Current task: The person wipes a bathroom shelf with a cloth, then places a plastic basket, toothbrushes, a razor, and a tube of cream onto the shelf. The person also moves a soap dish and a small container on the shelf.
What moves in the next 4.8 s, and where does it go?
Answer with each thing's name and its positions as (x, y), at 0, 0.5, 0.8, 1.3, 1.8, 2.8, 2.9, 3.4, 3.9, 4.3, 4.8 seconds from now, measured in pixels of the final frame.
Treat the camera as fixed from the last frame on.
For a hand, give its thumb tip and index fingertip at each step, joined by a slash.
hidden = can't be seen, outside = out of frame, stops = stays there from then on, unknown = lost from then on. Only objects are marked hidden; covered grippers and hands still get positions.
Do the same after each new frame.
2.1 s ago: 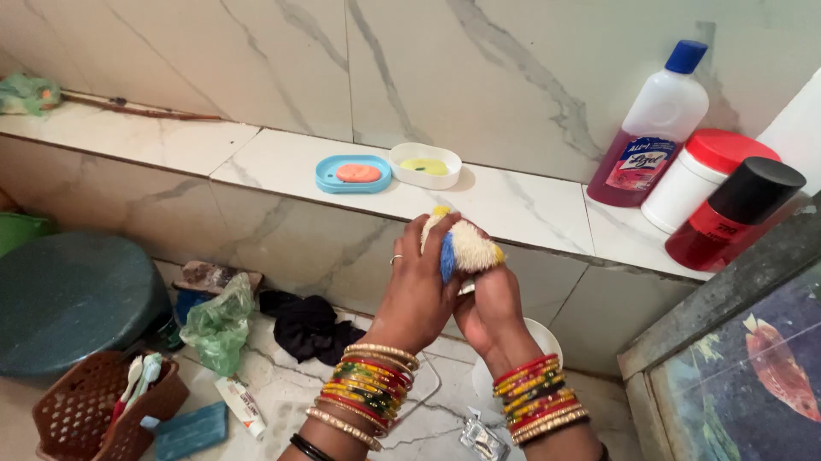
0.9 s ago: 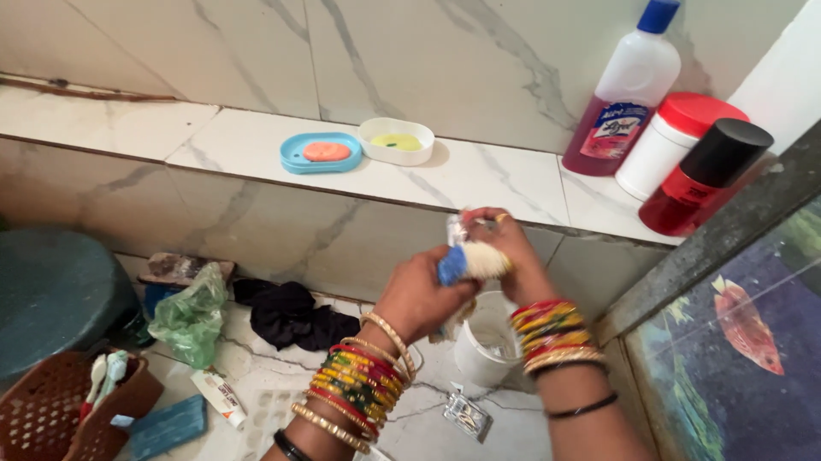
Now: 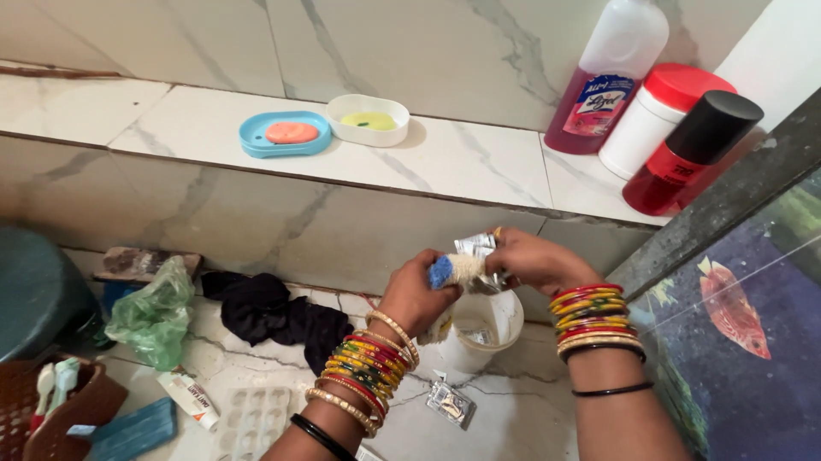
cream cloth with yellow trim: (455, 271) (430, 283) (412, 312) (378, 284) (354, 236) (455, 285) (458, 290) (393, 281) (399, 298) (382, 309) (272, 316)
silver foil sachet: (478, 254) (466, 327) (466, 327) (466, 327) (466, 327) (466, 327) (466, 327) (466, 327) hidden hidden hidden
silver foil sachet: (449, 401) (449, 401) (449, 401) (389, 334) (347, 278) (457, 238) (459, 241) (444, 265) hidden hidden hidden
left hand: (460, 290)/(445, 262) (437, 302)/(417, 274) (401, 322)/(396, 294) (378, 298)/(362, 270) (350, 240)/(340, 229) (456, 301)/(460, 271) (460, 313)/(462, 286) (358, 243)/(380, 258) (369, 260)/(388, 270) (381, 292)/(368, 272) (240, 283)/(240, 283)
right hand: (485, 268)/(472, 251) (474, 293)/(472, 289) (430, 372)/(431, 365) (387, 315)/(383, 320) (353, 283)/(345, 251) (483, 202)/(451, 196) (490, 198)/(456, 199) (458, 244)/(459, 238) (500, 278)/(496, 277) (389, 288)/(388, 275) (280, 319)/(263, 312)

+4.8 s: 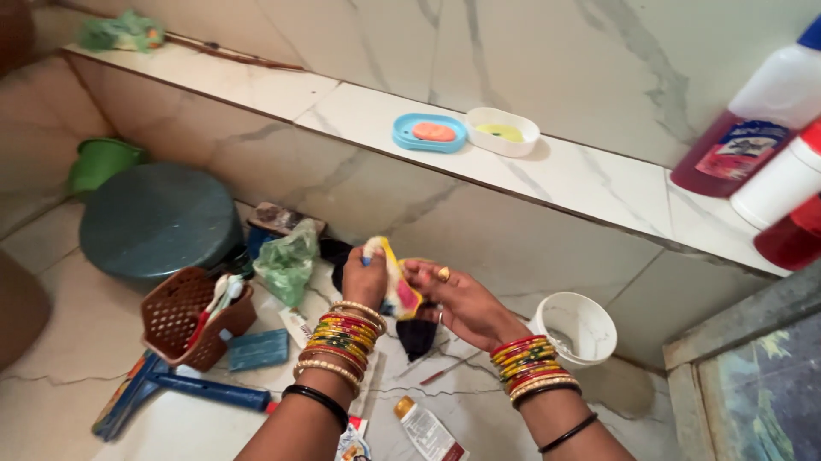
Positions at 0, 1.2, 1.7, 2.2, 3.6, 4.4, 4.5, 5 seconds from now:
cream cloth with yellow trim: (395, 282) (338, 347) (408, 247) (430, 207) (436, 234) (221, 291) (230, 299) (274, 337)
translucent slotted soap tray: hidden (345, 367) (418, 240) (436, 232) (568, 171) (548, 169) stops
left hand: (379, 248)/(375, 248) (336, 332)/(317, 334) (410, 234)/(399, 218) (426, 185)/(431, 164) (428, 230)/(436, 214) (270, 303)/(264, 294) (269, 324)/(264, 311) (286, 350)/(275, 317)
right hand: (426, 276)/(408, 269) (365, 338)/(360, 353) (443, 228)/(408, 219) (457, 212)/(421, 206) (566, 183)/(610, 178) (298, 343)/(300, 332) (291, 346)/(289, 338) (302, 348)/(306, 333)

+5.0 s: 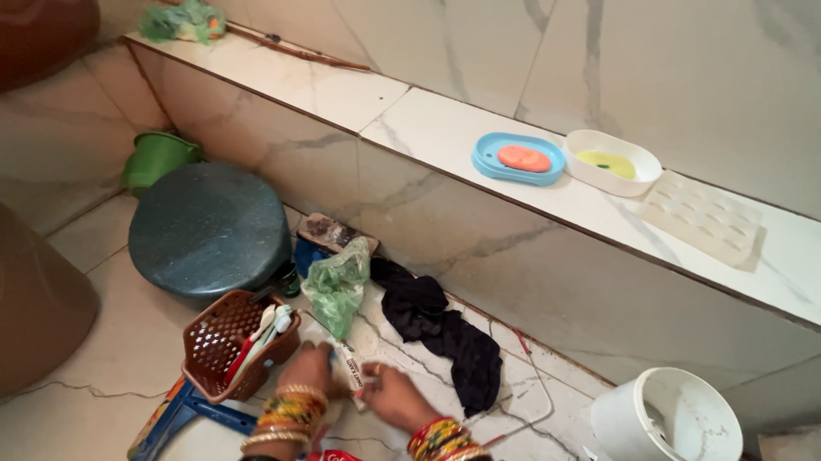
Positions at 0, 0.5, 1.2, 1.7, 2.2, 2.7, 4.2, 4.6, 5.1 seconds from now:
cream cloth with yellow trim: (331, 374) (432, 318) (548, 340) (546, 338) (552, 340) (529, 204) (492, 184) (517, 174) (574, 190)
translucent slotted soap tray: (702, 219) (702, 219) (702, 219) (702, 219) (702, 219) (720, 217) (706, 190) (728, 195) (728, 195)
blue soap bar: hidden (472, 287) (820, 186) (746, 215) (737, 215) (732, 209) (701, 185) stops
blue soap dish with pink soap: (518, 159) (518, 159) (518, 159) (518, 159) (518, 159) (518, 169) (495, 145) (521, 131) (590, 153)
white soap dish with yellow soap: (612, 163) (612, 163) (612, 163) (612, 163) (612, 163) (612, 163) (612, 163) (601, 162) (611, 181)
small white toothpaste tube: (349, 371) (407, 412) (407, 412) hidden hidden hidden hidden hidden hidden
left hand: (343, 392)/(333, 349) (440, 277)/(442, 251) (572, 314)/(558, 288) (568, 311)/(554, 287) (562, 321)/(555, 296) (515, 207)/(535, 174) (482, 161)/(495, 150) (500, 156)/(520, 137) (566, 168)/(589, 151)
right hand: (361, 391)/(364, 370) (477, 290)/(450, 290) (794, 201)/outside (731, 243)/(759, 216) (719, 233)/(752, 210) (709, 240)/(748, 207) (717, 223)/(740, 197) (624, 196)/(641, 166) (628, 192)/(645, 160)

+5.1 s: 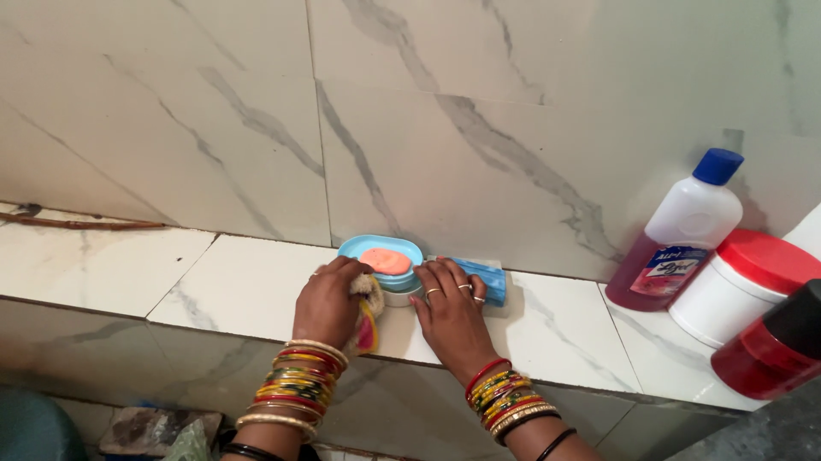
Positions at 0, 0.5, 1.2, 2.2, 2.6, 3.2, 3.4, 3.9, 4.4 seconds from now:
cream cloth with yellow trim: (367, 311) (346, 320) (343, 324) (338, 305) (323, 323) (369, 387) (382, 383) stops
blue soap dish with pink soap: (381, 260) (379, 266) (373, 270) (373, 276) (375, 295) (441, 338) (505, 336) (583, 292) (570, 279)
white soap dish with yellow soap: (395, 295) (390, 297) (380, 301) (376, 306) (371, 330) (433, 372) (488, 370) (573, 321) (570, 308)
left hand: (354, 292)/(369, 270) (330, 292)/(334, 253) (331, 303)/(336, 274) (329, 313)/(342, 280) (344, 319)/(340, 288) (389, 359)/(397, 308) (396, 354)/(401, 315) (392, 377)/(409, 342) (393, 363)/(409, 341)
right hand: (414, 300)/(417, 268) (406, 302)/(420, 261) (402, 303)/(404, 278) (402, 304)/(399, 294) (379, 342)/(398, 292) (429, 383)/(466, 300) (488, 372)/(536, 297) (572, 320)/(611, 264) (589, 318)/(596, 244)

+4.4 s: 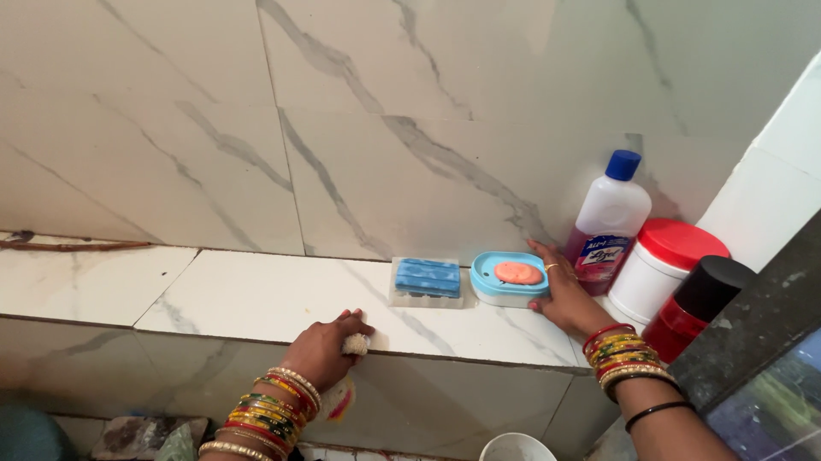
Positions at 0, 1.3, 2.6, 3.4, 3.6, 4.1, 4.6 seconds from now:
cream cloth with yellow trim: (346, 371) (385, 347) (346, 387) (237, 440) outside outside outside
left hand: (356, 352)/(371, 332) (388, 334)/(404, 299) (350, 344)/(359, 333) (209, 390)/(244, 383) (200, 460)/(175, 456) outside outside
right hand: (529, 306)/(532, 242) (531, 280)/(549, 268) (585, 320)/(565, 276) outside/(229, 444) (244, 459)/(240, 437) outside outside/(275, 445)

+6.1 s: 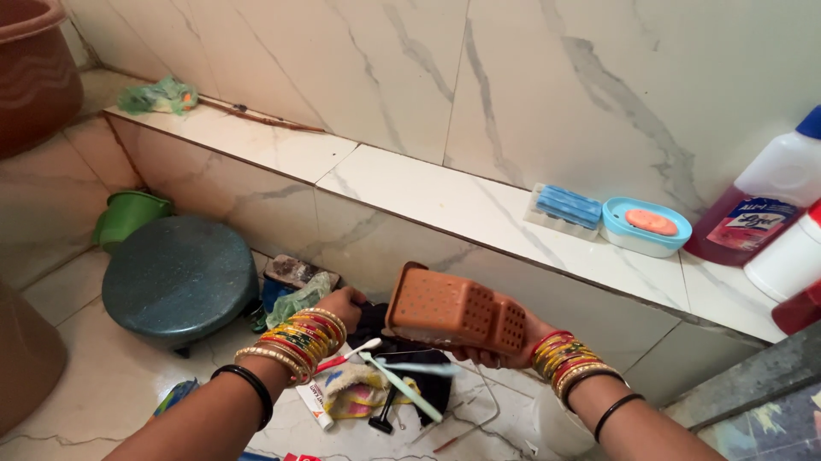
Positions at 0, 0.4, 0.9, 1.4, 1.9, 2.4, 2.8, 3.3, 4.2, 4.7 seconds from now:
cream cloth with yellow trim: (359, 391) (359, 391) (359, 391) (373, 384) (358, 288) (457, 309) (421, 273) (435, 305) (386, 244) (457, 326)
brown plastic basket: (455, 311) (448, 333) (459, 357) (456, 362) (446, 308) (446, 285) (440, 247) (444, 292) (448, 282) (480, 268)
left hand: (355, 313)/(360, 299) (387, 364)/(398, 356) outside (364, 411)/(353, 391) (346, 263)/(343, 248) (453, 273)/(463, 258) (427, 235)/(436, 218) (439, 269)/(460, 265) (453, 263)/(451, 243) (439, 243)/(459, 220)
right hand: (482, 287)/(445, 331) (472, 293)/(462, 303) (459, 326)/(476, 312) (456, 338)/(463, 316) (461, 348)/(462, 265) (449, 321)/(475, 239) (485, 230)/(477, 190) (497, 253)/(470, 226) (492, 204)/(462, 213) (516, 208)/(488, 192)

